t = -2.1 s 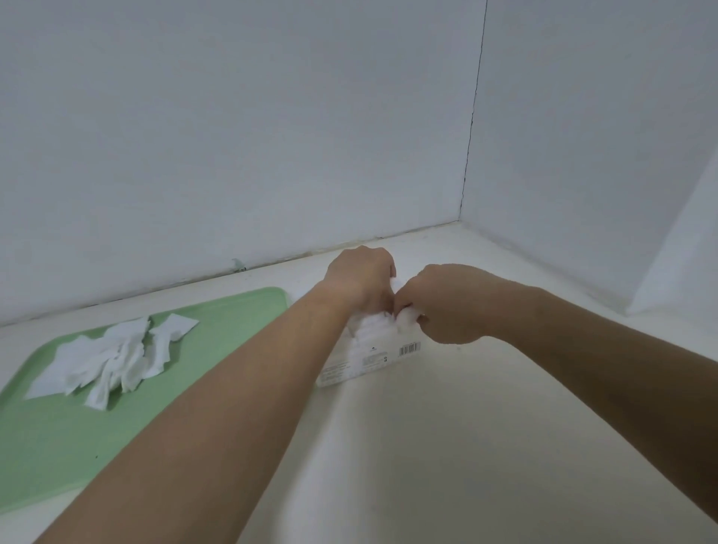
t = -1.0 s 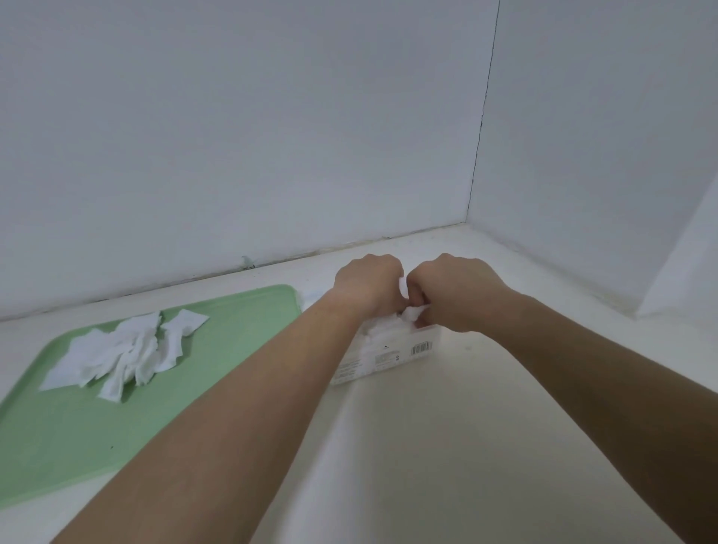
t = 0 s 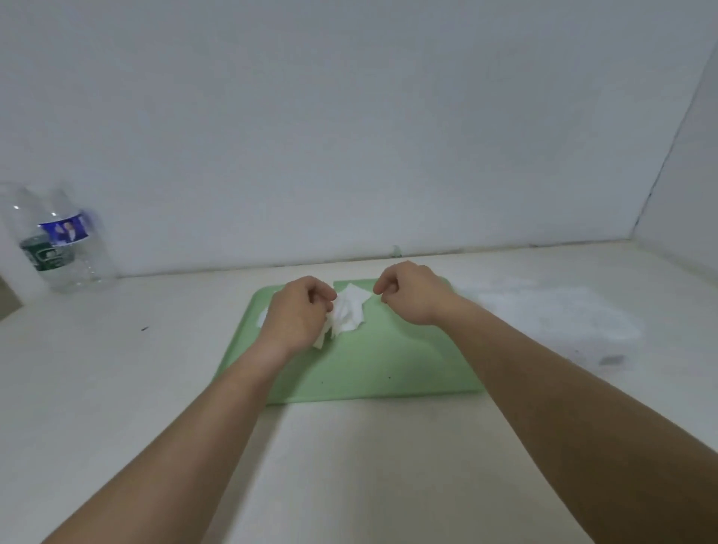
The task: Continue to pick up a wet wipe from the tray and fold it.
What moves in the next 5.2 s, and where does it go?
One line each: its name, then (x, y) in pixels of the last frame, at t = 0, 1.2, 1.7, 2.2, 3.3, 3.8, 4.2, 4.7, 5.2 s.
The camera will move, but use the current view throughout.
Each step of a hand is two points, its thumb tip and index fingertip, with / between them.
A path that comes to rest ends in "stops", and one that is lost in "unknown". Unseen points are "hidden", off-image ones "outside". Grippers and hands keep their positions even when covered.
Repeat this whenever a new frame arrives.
white wet wipe: (356, 296) (356, 297) (343, 301) (312, 290) (336, 300) (358, 305) (353, 308) (321, 294) (336, 308)
white wet wipe: hidden hidden hidden (345, 310) (358, 290) (361, 303) hidden hidden hidden
white wet wipe: hidden hidden hidden hidden hidden hidden hidden (359, 331) (358, 313)
left hand: (312, 303)/(333, 300) (363, 304)/(350, 287) (340, 300)/(338, 292) (309, 289)/(309, 286) (347, 299)/(350, 293) (346, 304)/(366, 300) (351, 298)/(357, 300) (314, 285)/(320, 289) (336, 299)/(338, 302)
right hand: (394, 290)/(375, 293) (356, 309)/(362, 282) (361, 275)/(360, 276) (358, 313)/(369, 324) (356, 292)/(358, 283) (357, 308)/(366, 302) (348, 311)/(366, 317) (357, 341)/(371, 326) (366, 309)/(352, 305)

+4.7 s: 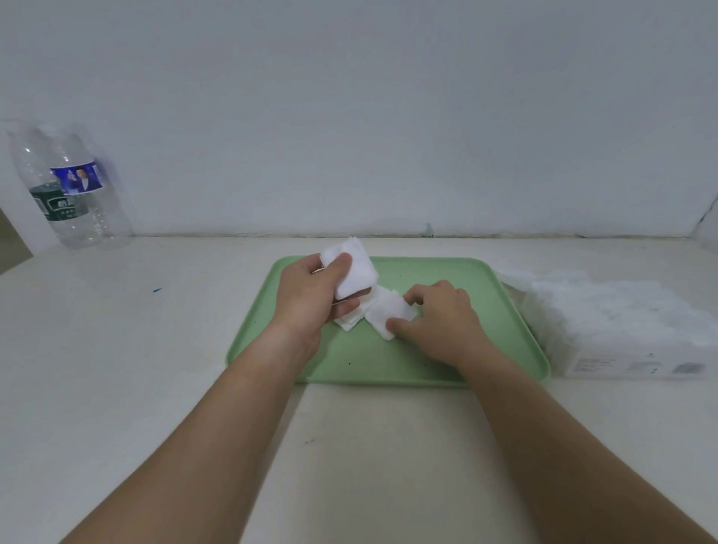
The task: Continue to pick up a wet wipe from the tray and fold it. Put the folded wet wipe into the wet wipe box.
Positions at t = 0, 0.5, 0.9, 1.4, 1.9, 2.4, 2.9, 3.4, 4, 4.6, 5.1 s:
white wet wipe: (350, 267) (366, 284) (390, 292) (359, 270) (279, 250) (283, 247) (350, 265) (380, 291) (387, 291) (431, 275) (650, 227)
white wet wipe: (389, 311) (395, 289) (393, 291) hidden hidden hidden hidden hidden hidden hidden hidden
white wet wipe: hidden hidden (345, 262) (342, 263) (340, 263) (348, 230) (384, 261) (381, 291) hidden hidden hidden
left hand: (346, 255)/(351, 260) (370, 272)/(372, 276) (388, 279)/(401, 282) (359, 269)/(360, 261) (280, 248)/(281, 246) (283, 247)/(287, 246) (354, 264)/(360, 257) (375, 285)/(390, 284) (382, 258)/(397, 283) (427, 286)/(410, 255) (610, 314)/(564, 264)
right hand: (388, 322)/(402, 307) (404, 286)/(390, 280) (401, 289)/(406, 275) (407, 252)/(409, 265) (355, 258)/(369, 263) (355, 229)/(365, 230) (392, 259)/(382, 249) (394, 281)/(402, 260) (399, 280)/(406, 260) (426, 270)/(424, 261) (641, 233)/(640, 214)

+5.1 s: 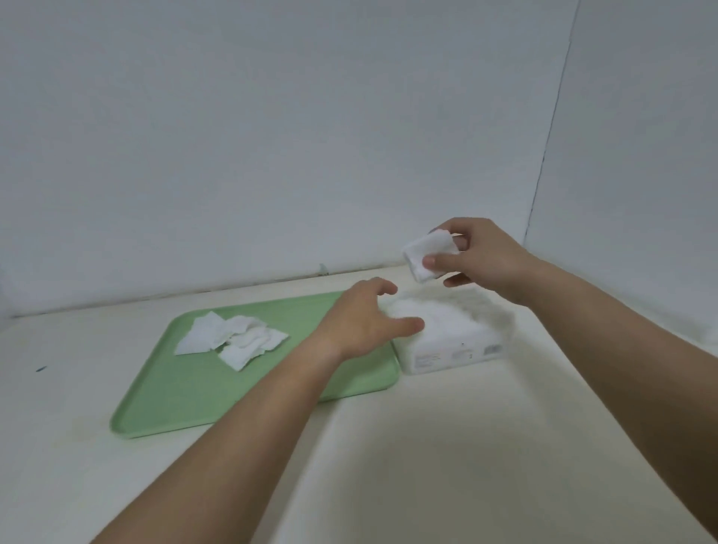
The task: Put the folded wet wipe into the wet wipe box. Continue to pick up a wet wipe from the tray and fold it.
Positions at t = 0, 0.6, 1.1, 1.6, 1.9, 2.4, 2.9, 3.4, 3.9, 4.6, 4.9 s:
white wet wipe: (431, 255) (460, 281) (444, 293) (421, 337) (415, 338) (412, 339) hidden hidden hidden hidden hidden
white wet wipe: (239, 325) (239, 325) (239, 325) (239, 325) (239, 325) (239, 325) (239, 325) (239, 325) (234, 331) (236, 315) (231, 313)
left hand: (420, 320)/(396, 287) (433, 335)/(412, 287) (420, 340)/(410, 311) (406, 316)/(408, 307) (407, 322)/(409, 307) (417, 323)/(414, 299) (358, 281)/(361, 274) (203, 302)/(212, 298) (191, 312)/(197, 306) (217, 316)/(206, 301) (207, 312)/(197, 310)
right hand: (424, 260)/(426, 246) (455, 288)/(455, 275) (445, 305)/(441, 290) (435, 332)/(414, 337) (428, 332)/(413, 338) (422, 336)/(410, 332) (390, 293)/(373, 304) (279, 312)/(267, 311) (234, 333)/(226, 315) (242, 293)/(237, 300) (232, 306)/(229, 306)

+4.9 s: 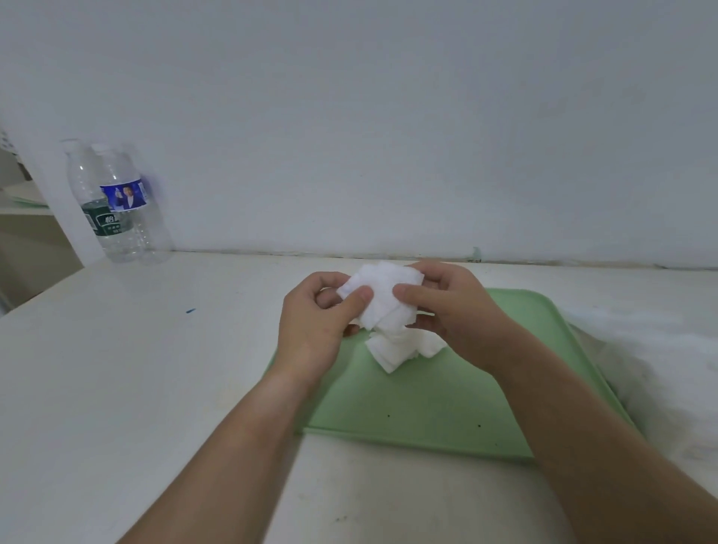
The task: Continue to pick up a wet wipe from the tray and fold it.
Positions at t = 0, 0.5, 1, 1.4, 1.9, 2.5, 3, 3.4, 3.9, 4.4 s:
white wet wipe: (381, 294) (391, 299) (384, 297) (385, 296) (388, 296) (353, 303) (382, 296) (384, 297) (372, 294) (383, 291)
left hand: (366, 291)/(355, 287) (381, 296)/(383, 283) (376, 298)/(365, 281) (380, 297)/(366, 277) (382, 303)/(372, 277) (353, 297)/(356, 288) (372, 297)/(373, 284) (356, 282)/(376, 288) (360, 297)/(370, 285) (371, 297)/(381, 283)
right hand: (397, 290)/(392, 288) (403, 286)/(392, 280) (401, 281)/(381, 292) (395, 297)/(376, 283) (395, 293)/(386, 280) (432, 274)/(425, 266) (394, 296)/(385, 284) (392, 295)/(394, 287) (420, 264)/(409, 256) (387, 287)/(391, 284)

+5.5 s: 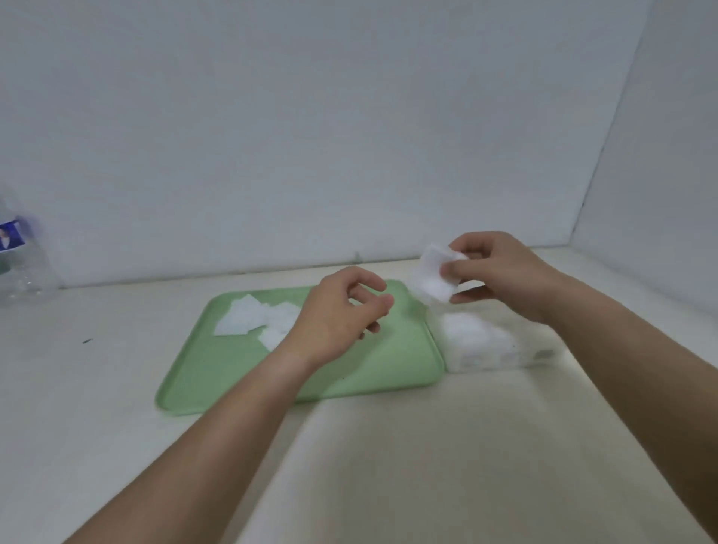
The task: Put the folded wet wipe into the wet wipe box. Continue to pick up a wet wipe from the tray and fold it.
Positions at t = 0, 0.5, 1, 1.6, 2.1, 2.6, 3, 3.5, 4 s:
white wet wipe: (435, 274) (539, 286) (536, 280) (538, 285) (528, 315) (501, 328) (496, 328) hidden hidden
left hand: (390, 296)/(383, 289) (527, 345)/(482, 283) (515, 336)/(483, 288) (513, 342)/(494, 312) (482, 308)/(482, 294) (488, 323)/(484, 295) (491, 321)/(485, 288) (362, 281)/(364, 267) (242, 300)/(244, 292)
right hand: (444, 276)/(441, 272) (550, 289)/(544, 278) (547, 281)/(538, 270) (552, 285)/(547, 276) (534, 324)/(537, 316) (525, 322)/(502, 332) (510, 324)/(507, 328) (426, 278)/(402, 290) (302, 314)/(294, 305)

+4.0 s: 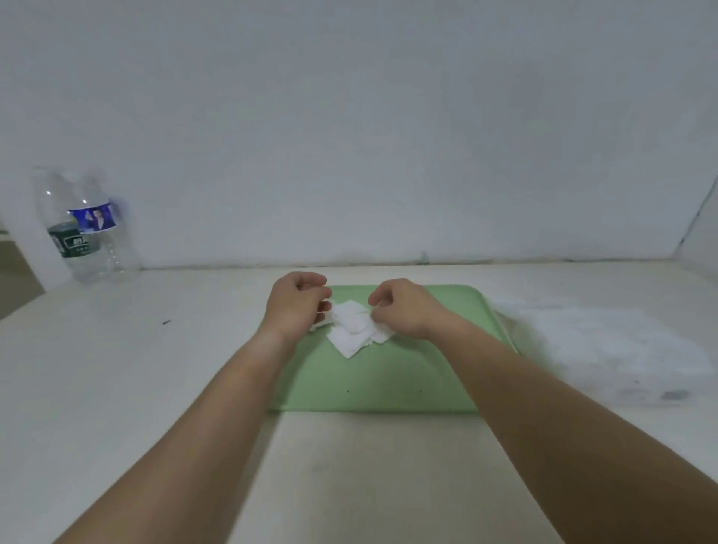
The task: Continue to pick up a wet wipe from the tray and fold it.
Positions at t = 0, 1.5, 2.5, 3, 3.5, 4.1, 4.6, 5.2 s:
white wet wipe: (352, 316) (334, 296) (347, 295) (345, 300) (295, 292) (303, 296) (342, 302) (347, 302)
white wet wipe: hidden hidden hidden hidden (347, 319) (355, 291) (347, 303) (345, 302)
left hand: (321, 294)/(324, 286) (322, 286)/(323, 282) (331, 288)/(334, 283) (333, 278)/(341, 288) (291, 296)/(291, 291) (297, 299)/(298, 293) (337, 308)/(339, 295) (343, 290)/(351, 296)
right hand: (381, 314)/(370, 304) (350, 308)/(350, 288) (357, 299)/(351, 304) (352, 303)/(356, 304) (357, 304)/(351, 293) (361, 286)/(357, 290) (348, 298)/(353, 286) (346, 295)/(366, 298)

